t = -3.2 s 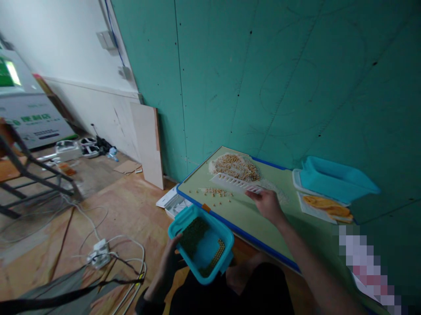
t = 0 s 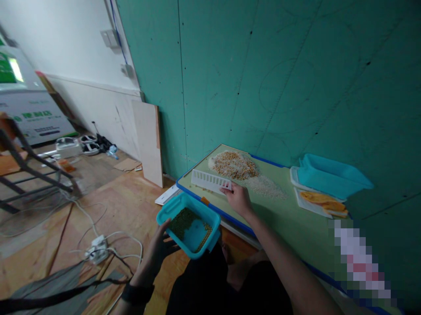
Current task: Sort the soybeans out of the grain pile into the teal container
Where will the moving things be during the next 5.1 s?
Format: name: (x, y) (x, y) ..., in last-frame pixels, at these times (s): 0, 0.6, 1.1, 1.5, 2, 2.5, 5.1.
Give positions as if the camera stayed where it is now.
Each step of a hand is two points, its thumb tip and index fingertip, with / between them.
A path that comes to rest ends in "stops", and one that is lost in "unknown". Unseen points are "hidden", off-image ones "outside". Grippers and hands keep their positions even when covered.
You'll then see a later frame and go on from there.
teal container holding beans: (189, 225) (193, 226) (189, 224) (186, 223) (196, 227) (207, 236) hidden
white slotted plastic scraper: (211, 182) (223, 195) (209, 185) (203, 186) (240, 179) (241, 182) (243, 178)
left hand: (171, 221)/(175, 222) (176, 223)/(177, 221) (172, 219)/(174, 219) (167, 219)/(171, 220) (178, 224)/(182, 226) (190, 229)/(192, 231) unknown
right hand: (222, 189)/(221, 189) (235, 202)/(233, 204) (222, 192)/(220, 193) (217, 193)/(215, 194) (247, 185)/(249, 184) (250, 189)/(251, 186) (249, 184)/(254, 179)

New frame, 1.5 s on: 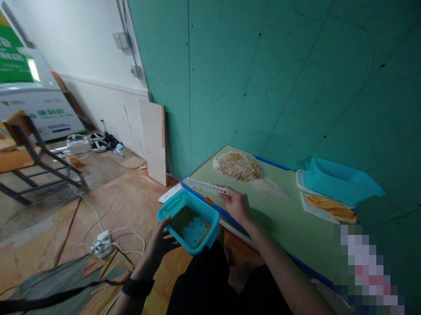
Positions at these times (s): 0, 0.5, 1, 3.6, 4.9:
teal container holding beans: (189, 222) (198, 227) (210, 236) hidden (211, 236)
white slotted plastic scraper: (207, 186) (244, 181) (245, 184) (247, 180) (240, 184)
left hand: (170, 218)/(175, 218) (181, 223)/(185, 225) (193, 228)/(195, 230) unknown
right hand: (220, 194)/(219, 195) (251, 187)/(253, 186) (255, 190)/(255, 188) (254, 186)/(258, 181) (249, 188)/(252, 182)

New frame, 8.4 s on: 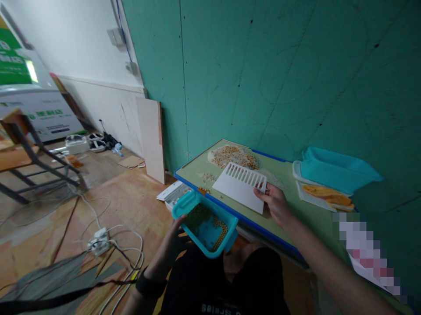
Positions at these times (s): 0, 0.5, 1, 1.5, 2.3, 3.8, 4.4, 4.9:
teal container holding beans: (205, 223) (206, 227) (199, 223) (198, 222) (195, 220) (199, 222) (200, 224) (203, 226)
white slotted plastic scraper: (241, 186) (242, 198) (232, 187) (230, 189) (225, 186) (223, 186) (253, 180) (244, 181)
left hand: (186, 215)/(189, 215) (187, 215)/(189, 214) (181, 213)/(184, 213) (179, 212)/(183, 212) (178, 212)/(181, 212) (180, 213)/(184, 213) (182, 213)/(184, 215) (186, 215)/(187, 216)
right hand: (251, 190)/(253, 187) (253, 202)/(255, 198) (239, 191)/(244, 190) (238, 192)/(243, 190) (233, 189)/(239, 189) (231, 191)/(236, 190) (261, 182)/(267, 183) (252, 184)/(258, 184)

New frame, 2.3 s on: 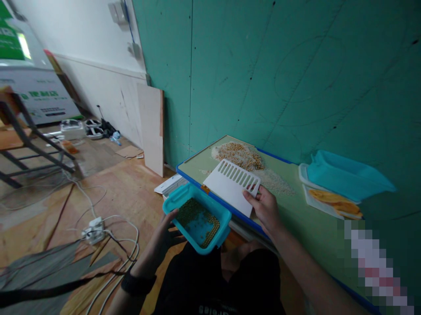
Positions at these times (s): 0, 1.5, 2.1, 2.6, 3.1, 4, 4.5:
teal container holding beans: (197, 218) (200, 221) (201, 222) (204, 225) stops
white slotted plastic scraper: (232, 186) (229, 185) (262, 181) (252, 181) (244, 182) (240, 184) (237, 185)
right hand: (241, 190)/(245, 189) (239, 192)/(243, 190) (271, 184)/(275, 185) (260, 186)/(265, 186) (254, 186)/(258, 185) (251, 188)/(253, 186) (248, 190)/(251, 187)

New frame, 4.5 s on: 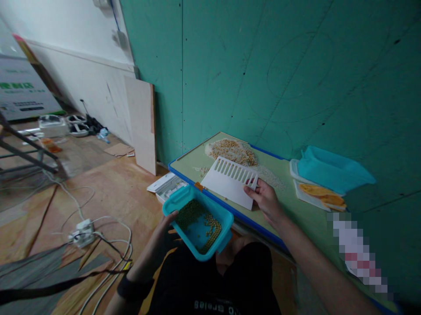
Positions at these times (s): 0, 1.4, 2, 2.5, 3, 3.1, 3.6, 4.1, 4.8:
teal container holding beans: (198, 222) (187, 216) (181, 213) (181, 213) (182, 214) (182, 214) (185, 215) (188, 217) (189, 218)
white slotted plastic scraper: (230, 182) (224, 168) (217, 166) (214, 166) (211, 168) (209, 168) (208, 173) (225, 161) (222, 163)
left hand: (178, 210)/(182, 210) (168, 207)/(172, 210) (163, 206)/(167, 208) (161, 205)/(165, 208) (162, 206)/(167, 208) (162, 206)/(166, 209) (164, 206)/(169, 207) (169, 207)/(172, 209) (169, 207)/(173, 209)
right hand: (241, 187)/(244, 183) (231, 171)/(235, 170) (224, 170)/(229, 169) (222, 169)/(227, 168) (218, 171)/(223, 169) (216, 171)/(221, 169) (215, 176)/(220, 174) (230, 165)/(235, 162) (228, 167)/(233, 164)

